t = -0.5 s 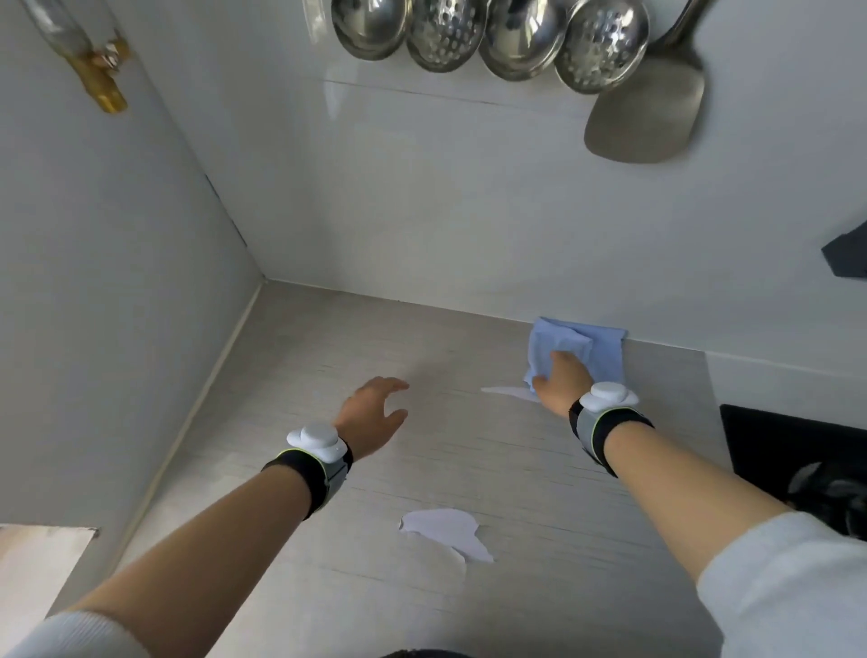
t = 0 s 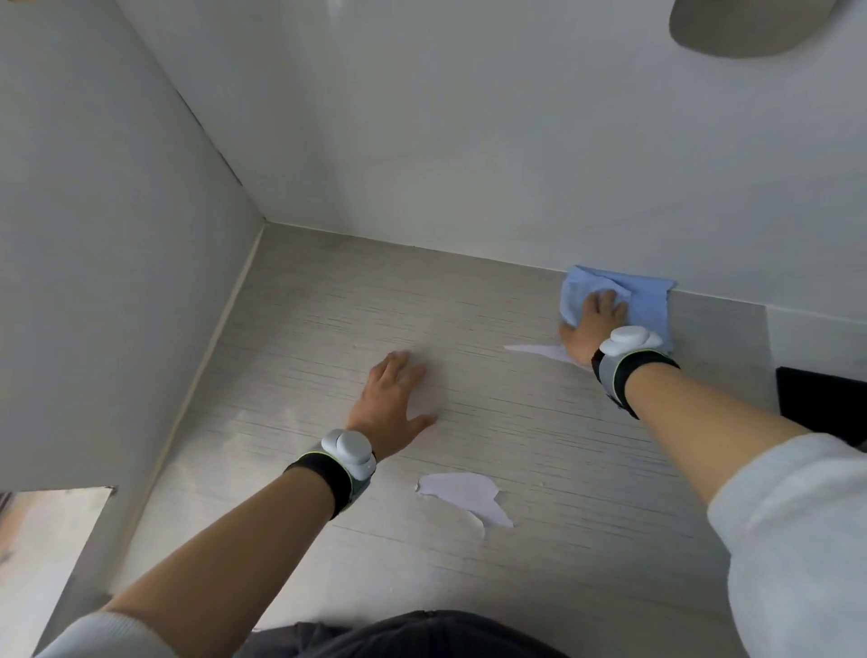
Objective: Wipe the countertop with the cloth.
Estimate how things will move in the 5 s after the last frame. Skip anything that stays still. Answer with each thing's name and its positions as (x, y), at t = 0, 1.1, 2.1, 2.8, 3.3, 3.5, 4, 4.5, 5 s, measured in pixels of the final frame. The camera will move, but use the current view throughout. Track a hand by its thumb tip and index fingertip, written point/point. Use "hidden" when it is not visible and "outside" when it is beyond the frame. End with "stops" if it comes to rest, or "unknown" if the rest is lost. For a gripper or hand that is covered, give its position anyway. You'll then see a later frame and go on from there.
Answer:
light blue cloth: (618, 304) (557, 438) (480, 629) (417, 644) (413, 631) (429, 621) (434, 617) (465, 532) (519, 431)
left hand: (434, 416)/(421, 366) (408, 470)/(401, 417) (379, 541)/(389, 487) (390, 594)/(389, 573) (400, 559)/(391, 567) (409, 552)/(401, 554) (411, 595)/(405, 558) (441, 506)/(430, 484) (489, 422)/(477, 413)
right hand: (564, 327)/(598, 296) (541, 491)/(530, 444) outside/(446, 617) (416, 651)/(419, 608) (420, 609)/(434, 613) (453, 600)/(468, 607) (443, 587)/(458, 558) (482, 510)/(479, 490) (539, 414)/(541, 405)

